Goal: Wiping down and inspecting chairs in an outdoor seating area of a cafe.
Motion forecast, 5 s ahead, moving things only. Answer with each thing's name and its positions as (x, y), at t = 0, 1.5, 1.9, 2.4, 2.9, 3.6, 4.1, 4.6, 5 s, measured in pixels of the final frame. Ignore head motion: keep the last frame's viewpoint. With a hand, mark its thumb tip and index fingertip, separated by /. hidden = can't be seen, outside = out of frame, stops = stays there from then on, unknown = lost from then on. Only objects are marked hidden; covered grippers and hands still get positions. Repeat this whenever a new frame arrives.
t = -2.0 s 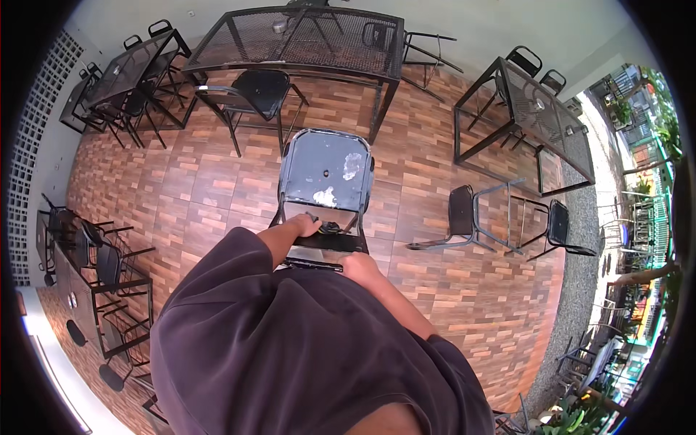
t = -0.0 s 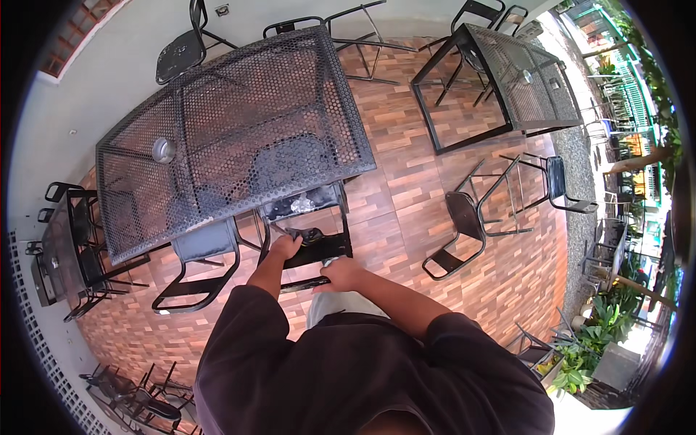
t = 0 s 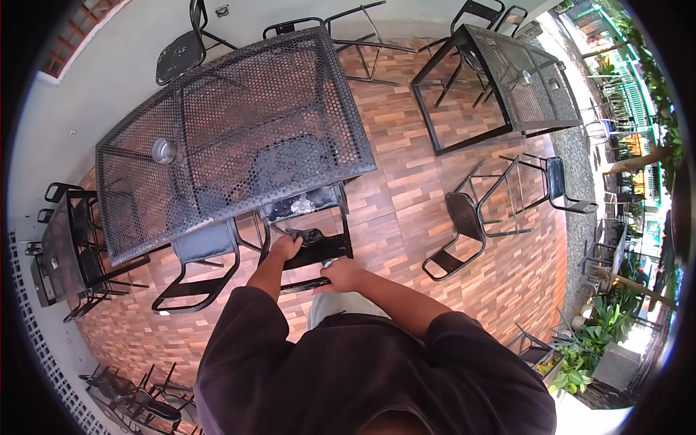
dark gray cleaning cloth: (307, 235) (455, 143) (403, 60) (324, 52) (258, 65) (262, 64) stops
black metal chair with white-chipped seat: (302, 209) (291, 182) stops
black metal chair with chipped backrest: (328, 36) (328, 36) (328, 36) (328, 36) (328, 36) (323, 51) (325, 39) (329, 20) (321, 12)
left hand: (301, 236)/(291, 241) (454, 143)/(446, 132) (403, 58)/(389, 61) (335, 51)/(311, 62) (262, 64)/(247, 69) (269, 56)/(252, 74) (270, 58)/(253, 71) (269, 58)/(253, 65) (269, 57)/(251, 64)
right hand: (316, 293)/(332, 278) (463, 163)/(458, 147) (433, 95)/(428, 90) (407, 70)/(406, 72) (354, 27)/(358, 29) (272, 38)/(273, 34) (273, 26)/(282, 24) (286, 5)/(294, 4) outside

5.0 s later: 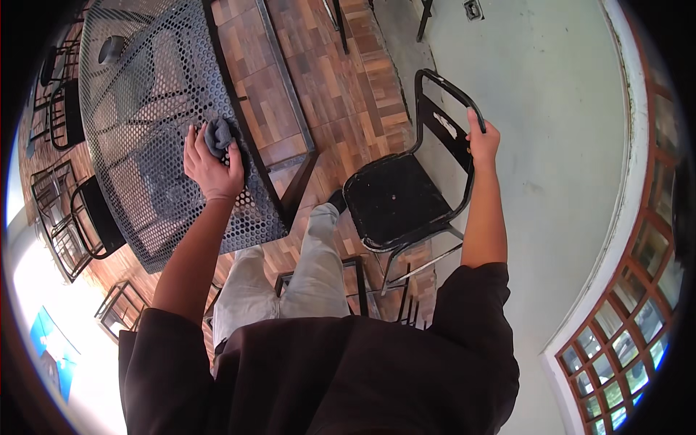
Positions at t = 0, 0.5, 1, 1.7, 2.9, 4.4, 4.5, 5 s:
dark gray cleaning cloth: (220, 137) (221, 138) (223, 134) hidden (211, 112) (404, 310) (407, 321) (477, 325)
black metal chair with chipped backrest: (408, 190) (412, 165) (414, 144) (414, 143) (439, 189) stops
right hand: (469, 110)/(472, 131) (503, 86)/(501, 109) (536, 80)/(533, 110) (558, 138)/(547, 156) (531, 216)/(522, 216) (425, 338)/(427, 318) (428, 334)/(434, 312) (473, 327)/(479, 304)

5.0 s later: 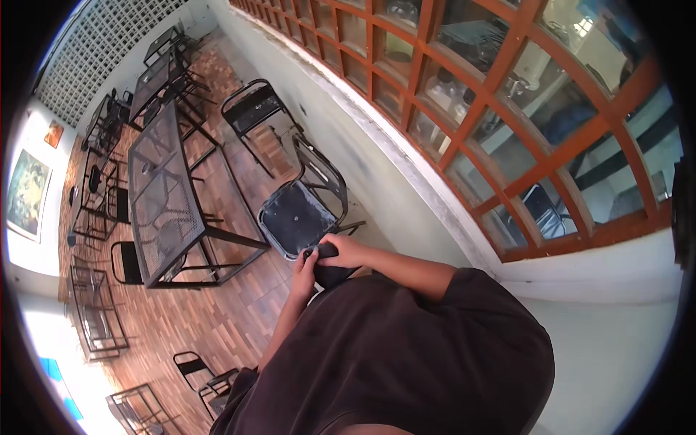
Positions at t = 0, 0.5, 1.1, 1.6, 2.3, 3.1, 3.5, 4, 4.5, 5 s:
dark gray cleaning cloth: (329, 266) (336, 276) (324, 270) (322, 271) (329, 295) (300, 263) (321, 257) (308, 247) (338, 260) (422, 299)
left hand: (312, 252)/(317, 250) (309, 266)/(311, 268) (294, 262)/(301, 262) (289, 264)/(298, 267) (312, 290)/(315, 291) (259, 256)/(273, 269) (288, 242)/(301, 242) (284, 233)/(285, 232) (324, 253)/(326, 262) (416, 278)/(405, 281)
right hand: (320, 264)/(321, 246) (338, 262)/(335, 257) (326, 243)/(320, 252) (327, 219)/(335, 227) (324, 197)/(340, 183) (315, 240)/(317, 243) (320, 230)/(321, 234) (311, 237)/(307, 235) (340, 264)/(344, 250) (412, 311)/(424, 298)

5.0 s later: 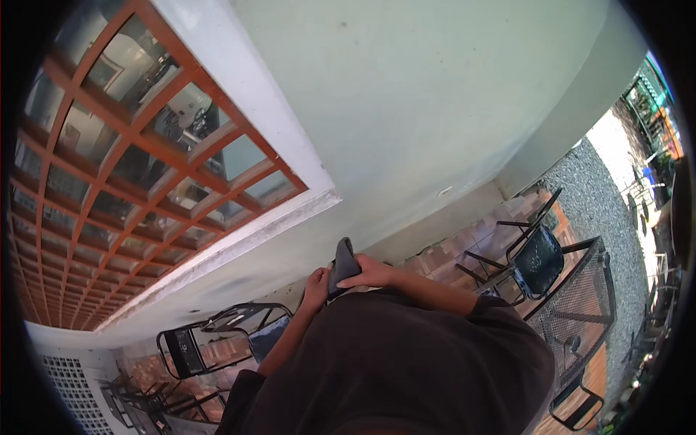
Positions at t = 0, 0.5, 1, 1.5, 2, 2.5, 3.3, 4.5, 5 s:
dark gray cleaning cloth: (344, 268) (422, 259) (440, 256) (413, 264) (413, 292) (411, 281) (463, 294) (387, 278) (381, 270)
left hand: (327, 268)/(331, 277) (410, 248)/(407, 254) (432, 228)/(429, 231) (429, 257)/(428, 263) (414, 273)/(420, 279) (427, 256)/(425, 261) (466, 266)/(469, 265) (384, 271)/(387, 270) (380, 262)/(382, 263)
right hand: (341, 285)/(336, 269) (413, 264)/(415, 259) (431, 265)/(437, 258) (402, 272)/(416, 266) (417, 295)/(430, 296) (414, 293)/(416, 289) (487, 303)/(491, 305) (474, 283)/(474, 296) (478, 280)/(480, 286)

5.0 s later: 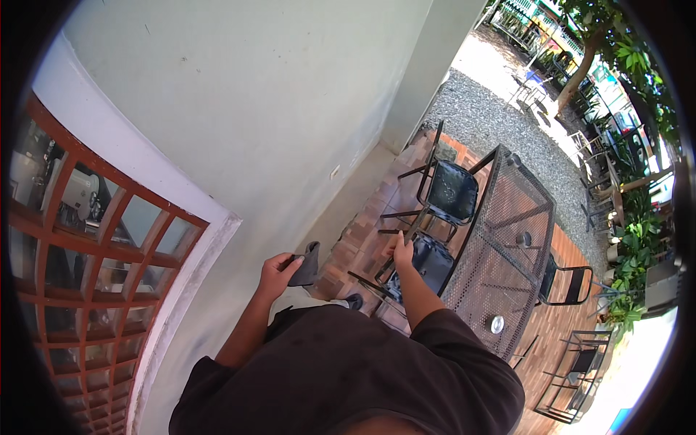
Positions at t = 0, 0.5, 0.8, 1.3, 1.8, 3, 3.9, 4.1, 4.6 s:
dark gray cleaning cloth: (306, 266) (368, 287) (406, 309) (416, 325) (407, 309) (349, 201) (326, 209) (325, 213) (322, 220)
left hand: (301, 260)/(303, 260) (383, 256)/(382, 255) (407, 246)/(394, 240) (407, 237)/(399, 248) (411, 252)/(401, 243) (329, 167)/(330, 169) (307, 178)/(300, 161) (306, 181)/(302, 171) (298, 203)/(305, 174)
right hand: (399, 233)/(404, 238) (376, 286)/(376, 284) (405, 305)/(403, 305) (418, 325)/(415, 327) (413, 303)/(410, 302) (386, 213)/(386, 202) (367, 230)/(375, 213) (361, 234)/(369, 218) (371, 240)/(375, 228)

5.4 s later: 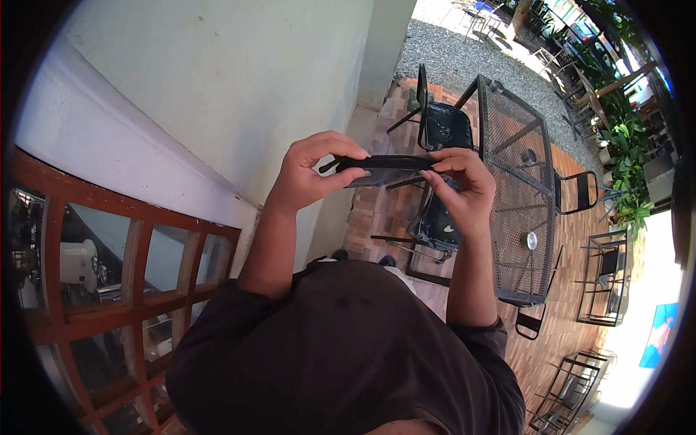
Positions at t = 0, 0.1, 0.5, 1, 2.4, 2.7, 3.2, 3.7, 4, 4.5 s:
dark gray cleaning cloth: (383, 170) (385, 170) (394, 187) (401, 167) (388, 171) (379, 173) (392, 156) (391, 160) (395, 162) (366, 186)
left hand: (357, 171)/(360, 156) (356, 173)/(357, 157) (388, 185)/(392, 161) (403, 164)/(393, 147) (383, 152)/(384, 151) (371, 149)/(370, 149) (314, 128)/(311, 124) (326, 128)/(321, 146) (334, 126)/(332, 137) (365, 151)/(376, 145)
right hand: (430, 176)/(436, 166) (428, 175)/(434, 165) (409, 181)/(411, 170) (414, 164)/(422, 146) (392, 159)/(395, 148) (396, 159)/(395, 151) (464, 156)/(469, 150) (466, 158)/(469, 152) (461, 153)/(466, 152) (368, 195)/(381, 179)

